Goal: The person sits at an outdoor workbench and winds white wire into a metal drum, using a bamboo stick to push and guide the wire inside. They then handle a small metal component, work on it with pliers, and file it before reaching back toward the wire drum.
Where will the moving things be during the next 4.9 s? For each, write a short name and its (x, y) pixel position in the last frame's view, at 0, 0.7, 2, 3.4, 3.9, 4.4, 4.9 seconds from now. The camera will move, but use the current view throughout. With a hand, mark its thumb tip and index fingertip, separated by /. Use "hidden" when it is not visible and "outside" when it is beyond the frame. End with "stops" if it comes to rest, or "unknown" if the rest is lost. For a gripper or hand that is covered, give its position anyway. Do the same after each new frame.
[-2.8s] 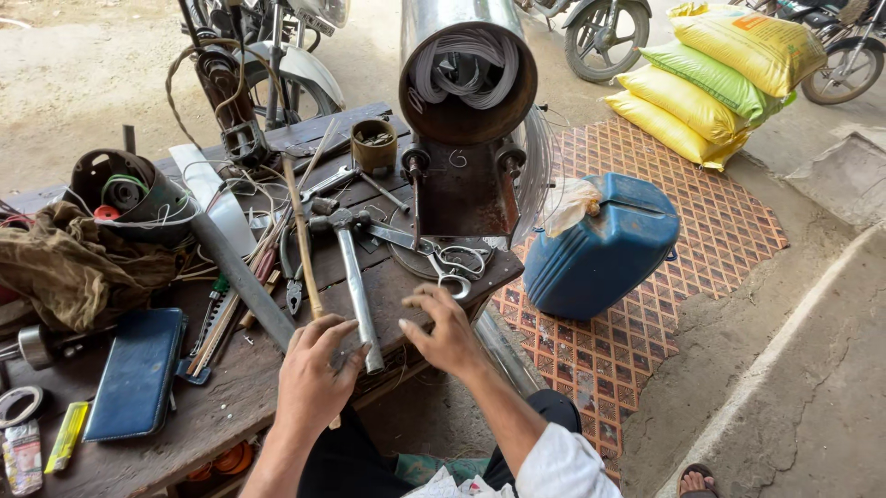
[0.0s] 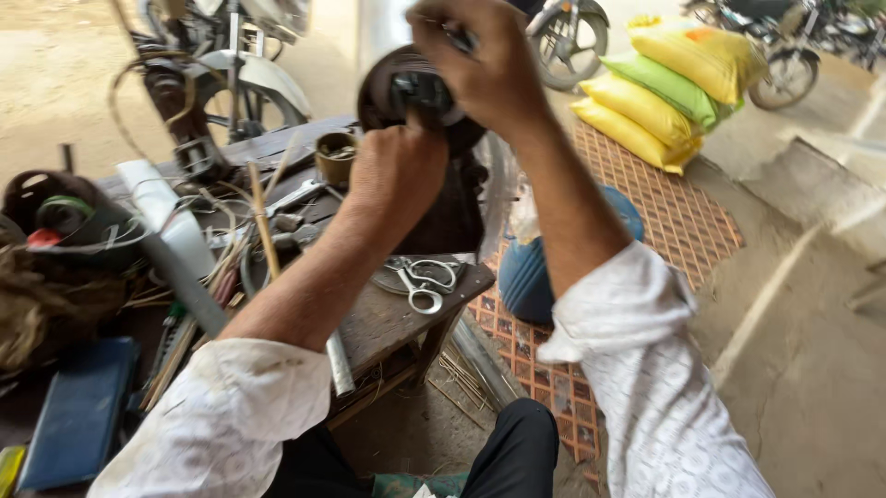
bamboo stick: (266, 238) (266, 238) (266, 238) (266, 238) (275, 288) (429, 287) (679, 393)
shiny metal drum with wire windings: (408, 62) (425, 70) (420, 82) (419, 92) stops
dark metal swivel stand: (450, 208) (435, 207) (395, 206) stops
left hand: (427, 142)/(423, 131) (409, 209)/(399, 171) (408, 71)/(381, 67) (325, 108)/(314, 125) (296, 295)/(276, 265) (417, 391)/(422, 374) (369, 260)/(346, 217)
right hand: (387, 7)/(389, 0) (502, 306)/(497, 295) (425, 324)/(424, 319) (405, 382)/(404, 370) (424, 395)/(424, 385) (459, 271)/(490, 248) (638, 201)/(604, 195)

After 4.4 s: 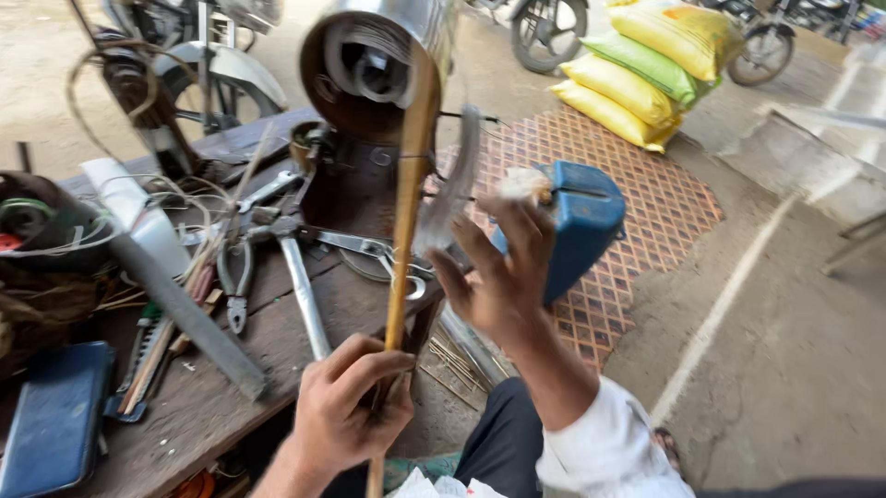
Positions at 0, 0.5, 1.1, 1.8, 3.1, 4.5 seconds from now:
bamboo stick: (400, 270) (644, 356) (624, 257) (608, 181) (585, 180) (680, 206)
shiny metal drum with wire windings: (381, 58) (381, 58) (383, 33) (385, 35) (377, 59) (378, 30)
left hand: (395, 375)/(399, 357) (338, 246)/(311, 203) (350, 81)/(294, 49) (361, 63)/(356, 48) (358, 87)/(352, 62) (382, 69)/(306, 14)
right hand: (431, 253)/(460, 227) (604, 173)/(573, 170) (596, 178)/(547, 135) (538, 126)/(486, 90) (578, 128)/(499, 124) (651, 106)/(530, 126)

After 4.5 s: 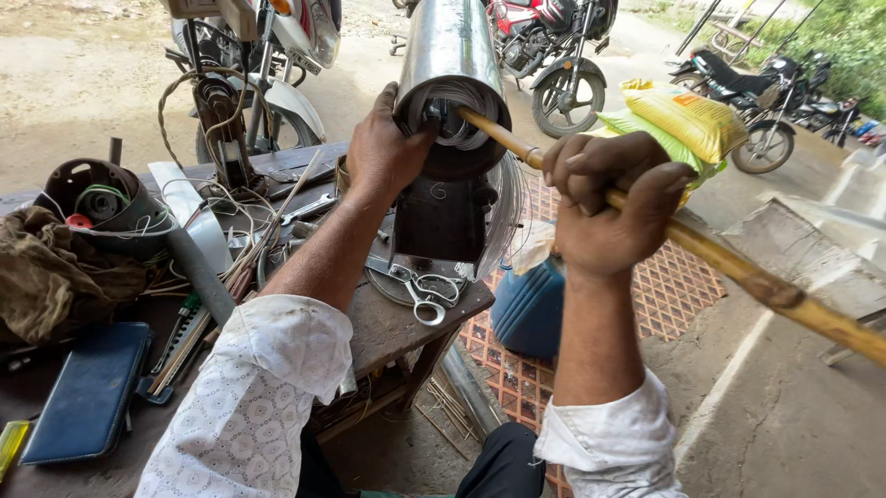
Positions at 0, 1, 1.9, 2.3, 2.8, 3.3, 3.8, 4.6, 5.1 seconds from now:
bamboo stick: (706, 249) (618, 224) (720, 255) (726, 372) (692, 390) (702, 416) (715, 437) (705, 450) (693, 456)
shiny metal drum with wire windings: (451, 90) (453, 84) (448, 76) (450, 85) (453, 86) (452, 91) (489, 99) (495, 108) (492, 129)
dark metal swivel stand: (440, 221) (440, 221) (440, 221) (437, 220) (443, 219) (437, 219) (442, 180) (427, 169) (419, 176)
coil of white wire: (504, 214) (504, 214) (504, 214) (504, 214) (504, 214) (504, 214) (437, 232) (405, 223) (384, 203)
left hand: (447, 120)/(390, 70) (464, 160)/(469, 132) (466, 170)/(472, 102) (421, 227)/(398, 159) (410, 233)/(381, 172) (398, 240)/(374, 177) (312, 131)/(272, 63) (552, 244)/(562, 192) (533, 271)/(510, 249)
right hand: (683, 175)/(580, 179) (563, 147)/(510, 161) (734, 199)/(615, 202) (840, 380)/(691, 352) (768, 387)/(656, 372) (678, 373)/(610, 370) (695, 393)/(626, 392) (626, 405)/(584, 416) (628, 410)/(580, 418)

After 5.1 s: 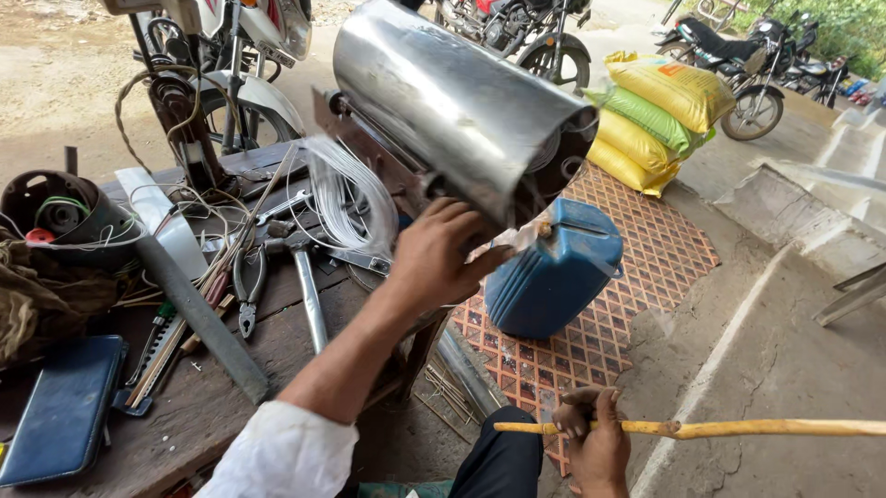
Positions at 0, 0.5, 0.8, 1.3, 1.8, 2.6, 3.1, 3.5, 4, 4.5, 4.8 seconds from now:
bamboo stick: (685, 430) (657, 411) (644, 380) (629, 402) (641, 424) (681, 294) (648, 360) (595, 443) (560, 401) (278, 435) (221, 401)
shiny metal drum with wire windings: (460, 111) (416, 127) (414, 131) (404, 132) (401, 137) (422, 124) (407, 127) (425, 149) stops
dark metal swivel stand: (381, 166) (375, 257) (407, 262) (399, 261) (395, 263) (362, 156) (354, 151) (359, 180) (365, 216) stops
coil of white wire: (349, 196) (333, 152) (330, 163) stops
left hand: (510, 257)/(486, 235) (395, 247)/(396, 230) (389, 248)/(393, 231) (379, 244)/(382, 234) (376, 247)/(378, 236) (434, 238)/(422, 225) (412, 257)/(402, 242) (306, 307)/(309, 310) outside/(395, 470) outside outside/(193, 481)
right hand: (619, 389)/(572, 400) (672, 375)/(593, 387) (857, 456)/(716, 426) (705, 404)/(599, 391) (650, 401)/(575, 407) (844, 380)/(744, 354) (811, 361)/(734, 352) (554, 431)/(519, 443) (464, 431)/(439, 454) outside/(403, 472) (401, 482)/(401, 457)

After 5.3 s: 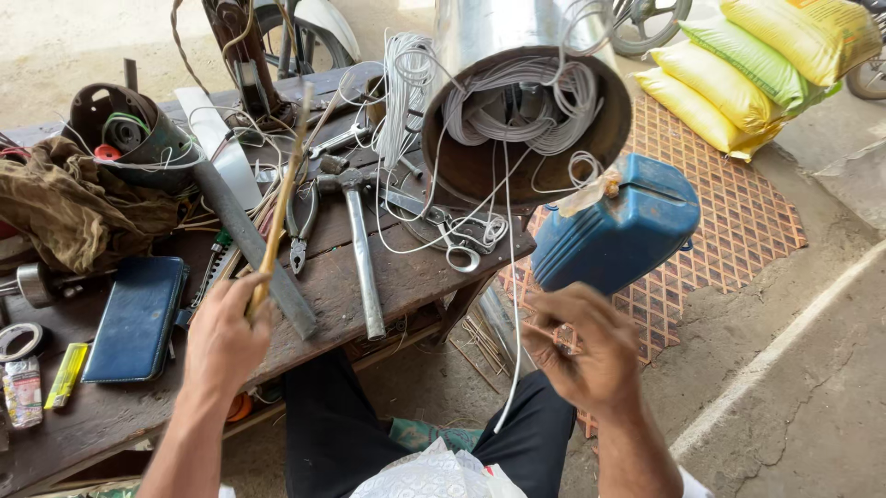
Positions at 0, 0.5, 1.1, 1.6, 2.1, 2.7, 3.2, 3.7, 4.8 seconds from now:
bamboo stick: (277, 228) (311, 210) stops
shiny metal drum with wire windings: (526, 90) (526, 90) (526, 90) (526, 90) (526, 70) stops
white wire lead: (514, 297) (544, 269) (617, 229) (441, 250) (537, 178) (565, 157) hidden hidden (514, 193)
left hand: (269, 308)/(263, 279) (313, 280)/(293, 249) (485, 258)/(478, 186) (468, 186)/(492, 141) (470, 168)/(501, 118) (487, 170)/(495, 143) (472, 164)/(478, 91) (506, 216)/(487, 152) (490, 158)/(506, 188)
right hand: (517, 333)/(526, 306) (524, 245)/(526, 219) (573, 207)/(571, 194) (539, 219)/(562, 163) (509, 190)/(534, 114) (512, 188)/(539, 126) (516, 195)/(549, 140) (525, 227)/(545, 121) (518, 233)/(536, 182)

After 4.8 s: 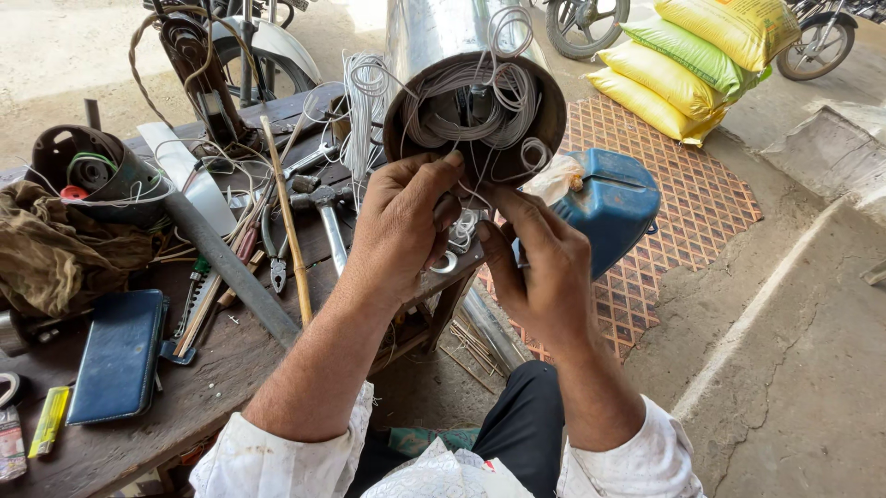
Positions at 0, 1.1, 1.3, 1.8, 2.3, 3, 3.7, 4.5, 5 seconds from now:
white wire lead: (471, 187) (568, 221) (545, 223) (511, 159) (501, 151) (535, 112) (542, 106) (540, 99) (526, 115)
left hand: (448, 159)/(465, 185) (508, 326)/(501, 322) (477, 263)/(457, 296) (450, 204)/(441, 191) (476, 257)/(465, 224) (469, 252)/(456, 234) (459, 189)/(461, 166) (471, 177)/(466, 187) (447, 185)/(441, 185)
right hand: (481, 224)/(490, 176) (533, 286)/(539, 260) (527, 268)/(530, 252) (516, 186)/(533, 193) (511, 197)/(495, 191) (518, 131)/(513, 128) (524, 123)/(528, 124) (524, 141)/(520, 132) (514, 140)/(512, 129)

